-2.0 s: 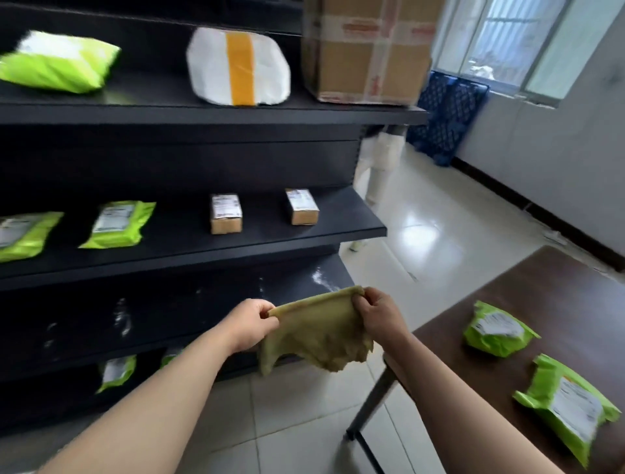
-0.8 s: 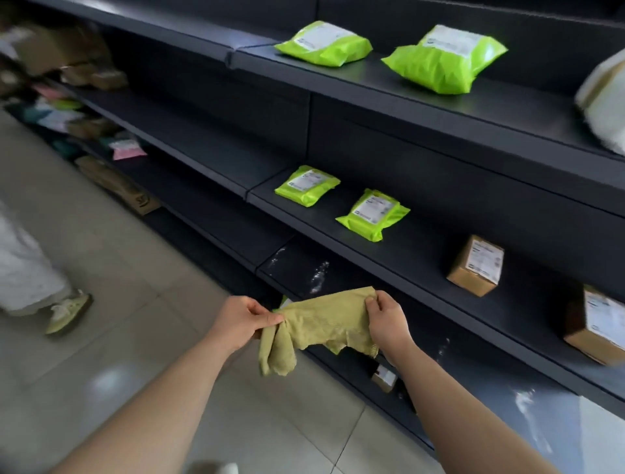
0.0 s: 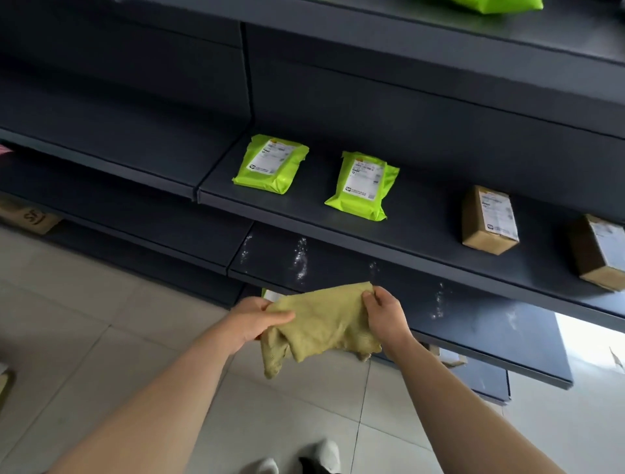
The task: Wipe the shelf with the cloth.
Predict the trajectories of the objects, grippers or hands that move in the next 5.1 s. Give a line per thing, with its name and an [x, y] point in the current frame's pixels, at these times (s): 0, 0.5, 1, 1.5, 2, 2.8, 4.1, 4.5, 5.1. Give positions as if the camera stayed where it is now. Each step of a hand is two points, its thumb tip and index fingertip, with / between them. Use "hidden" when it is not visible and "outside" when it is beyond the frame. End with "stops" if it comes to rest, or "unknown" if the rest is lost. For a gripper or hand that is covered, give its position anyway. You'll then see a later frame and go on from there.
yellow-green cloth: [322, 322] [296, 288] [271, 282] [290, 281] [299, 264] [253, 252] [251, 268] [289, 278] [266, 245]
left hand: [297, 312]/[289, 318] [281, 268]/[296, 280] [264, 269]/[271, 268] [278, 277]/[278, 274] [230, 257]/[230, 248] [227, 253]/[229, 243] [222, 257]/[227, 243] [233, 259]/[234, 244] [242, 252]/[241, 240]
right hand: [367, 291]/[361, 303] [307, 289]/[302, 292] [284, 276]/[292, 272] [308, 281]/[311, 270] [288, 262]/[303, 256] [246, 257]/[243, 245] [252, 279]/[239, 269] [293, 283]/[282, 275] [255, 248]/[253, 237]

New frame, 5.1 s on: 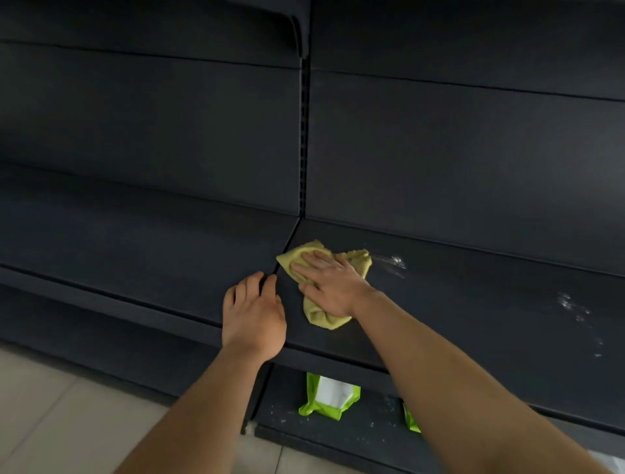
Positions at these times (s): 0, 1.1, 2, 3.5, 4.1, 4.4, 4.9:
yellow-green cloth: [322, 276] [358, 261] [385, 247] [392, 326] [509, 371] [499, 358] [540, 323]
left hand: [275, 292]/[269, 267] [283, 293]/[281, 269] [299, 285]/[297, 264] [320, 294]/[319, 271] [317, 303]/[314, 272] [370, 306]/[369, 279] [420, 304]/[416, 282]
right hand: [301, 282]/[293, 261] [343, 260]/[342, 242] [370, 244]/[374, 229] [338, 356]/[372, 300] [466, 423]/[474, 334] [456, 372]/[460, 323] [508, 321]/[499, 296]

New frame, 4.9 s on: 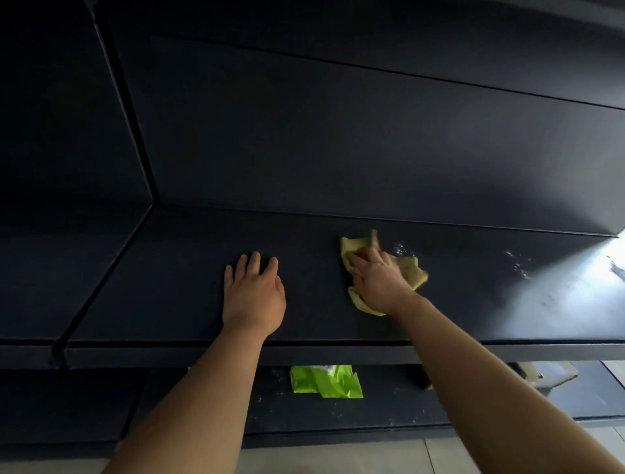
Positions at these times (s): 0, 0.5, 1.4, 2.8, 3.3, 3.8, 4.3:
yellow-green cloth: [378, 270] [343, 234] [414, 277] [394, 264] [407, 243] [439, 238] [418, 271]
left hand: [276, 272]/[274, 252] [274, 272]/[273, 252] [274, 286]/[285, 258] [347, 283]/[338, 262] stops
right hand: [354, 274]/[349, 253] [318, 233]/[322, 215] [387, 271]/[394, 264] [379, 269]/[369, 249] [385, 255]/[387, 241] [417, 243]/[423, 227] [397, 281]/[395, 255]

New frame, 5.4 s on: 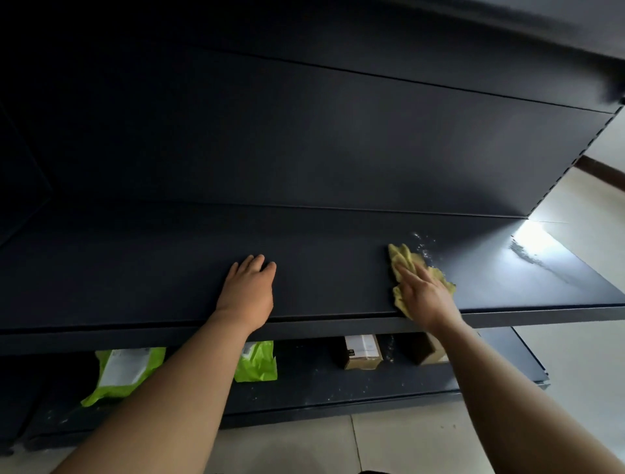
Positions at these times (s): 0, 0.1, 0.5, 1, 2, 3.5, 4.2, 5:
yellow-green cloth: [416, 277] [422, 276] [419, 259] [372, 232] [422, 249] [511, 279] [497, 243] [513, 231]
left hand: [264, 279]/[272, 255] [280, 278]/[289, 253] [352, 261]/[348, 251] [355, 257]/[351, 241] [352, 258]/[347, 241] [367, 271]/[367, 257] [436, 252]/[431, 240] [437, 249]/[432, 238]
right hand: [401, 281]/[398, 265] [403, 282]/[399, 263] [408, 268]/[397, 247] [359, 240]/[350, 220] [402, 251]/[410, 236] [496, 282]/[488, 269] [477, 251]/[473, 234] [491, 232]/[498, 224]

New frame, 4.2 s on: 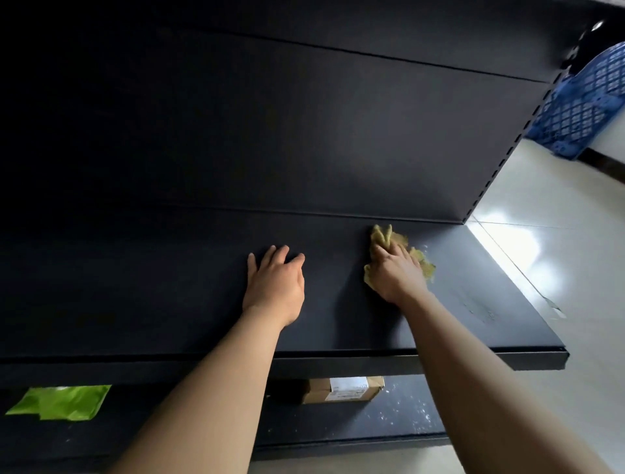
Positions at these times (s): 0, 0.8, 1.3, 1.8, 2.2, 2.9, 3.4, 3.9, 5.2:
yellow-green cloth: [395, 254] [424, 239] [412, 267] [384, 265] [405, 259] [415, 285] [474, 305] [413, 311] [497, 317]
left hand: [296, 265]/[301, 249] [296, 262]/[302, 246] [296, 262]/[302, 247] [298, 263]/[304, 247] [295, 263]/[301, 246] [288, 279]/[302, 252] [287, 289]/[298, 265] [286, 293]/[296, 269] [329, 293]/[337, 275]
right hand: [368, 265]/[371, 242] [393, 240]/[412, 230] [393, 258]/[401, 262] [366, 251]/[368, 244] [380, 261]/[388, 241] [393, 303]/[386, 273] [442, 313]/[440, 282] [388, 333]/[381, 298] [464, 311]/[462, 289]

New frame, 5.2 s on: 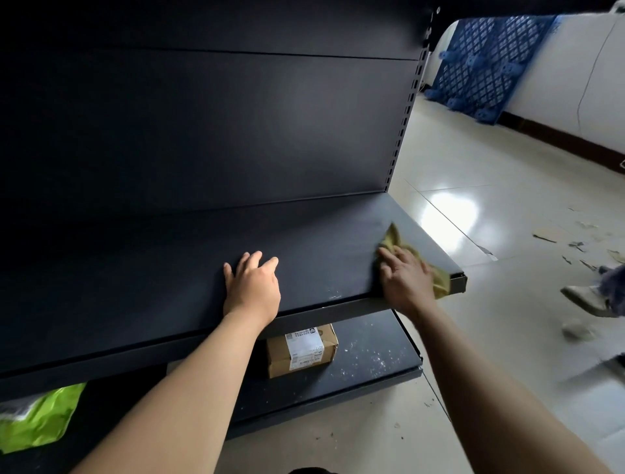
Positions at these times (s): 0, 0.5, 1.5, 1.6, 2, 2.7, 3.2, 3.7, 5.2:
yellow-green cloth: [410, 262] [344, 281] [421, 230] [424, 228] [346, 203] [417, 228] [426, 266] [290, 238] [83, 245]
left hand: [267, 271]/[274, 254] [261, 271]/[265, 256] [297, 253]/[306, 233] [300, 247]/[308, 232] [302, 239]/[312, 226] [301, 237]/[311, 225] [282, 260]/[284, 257] [171, 274]/[175, 263] outside
right hand: [384, 262]/[383, 245] [319, 303]/[318, 281] [399, 234]/[394, 220] [403, 233]/[398, 221] [328, 209]/[322, 198] [399, 225]/[399, 217] [389, 264]/[401, 248] [257, 249]/[263, 228] [53, 266]/[53, 247]

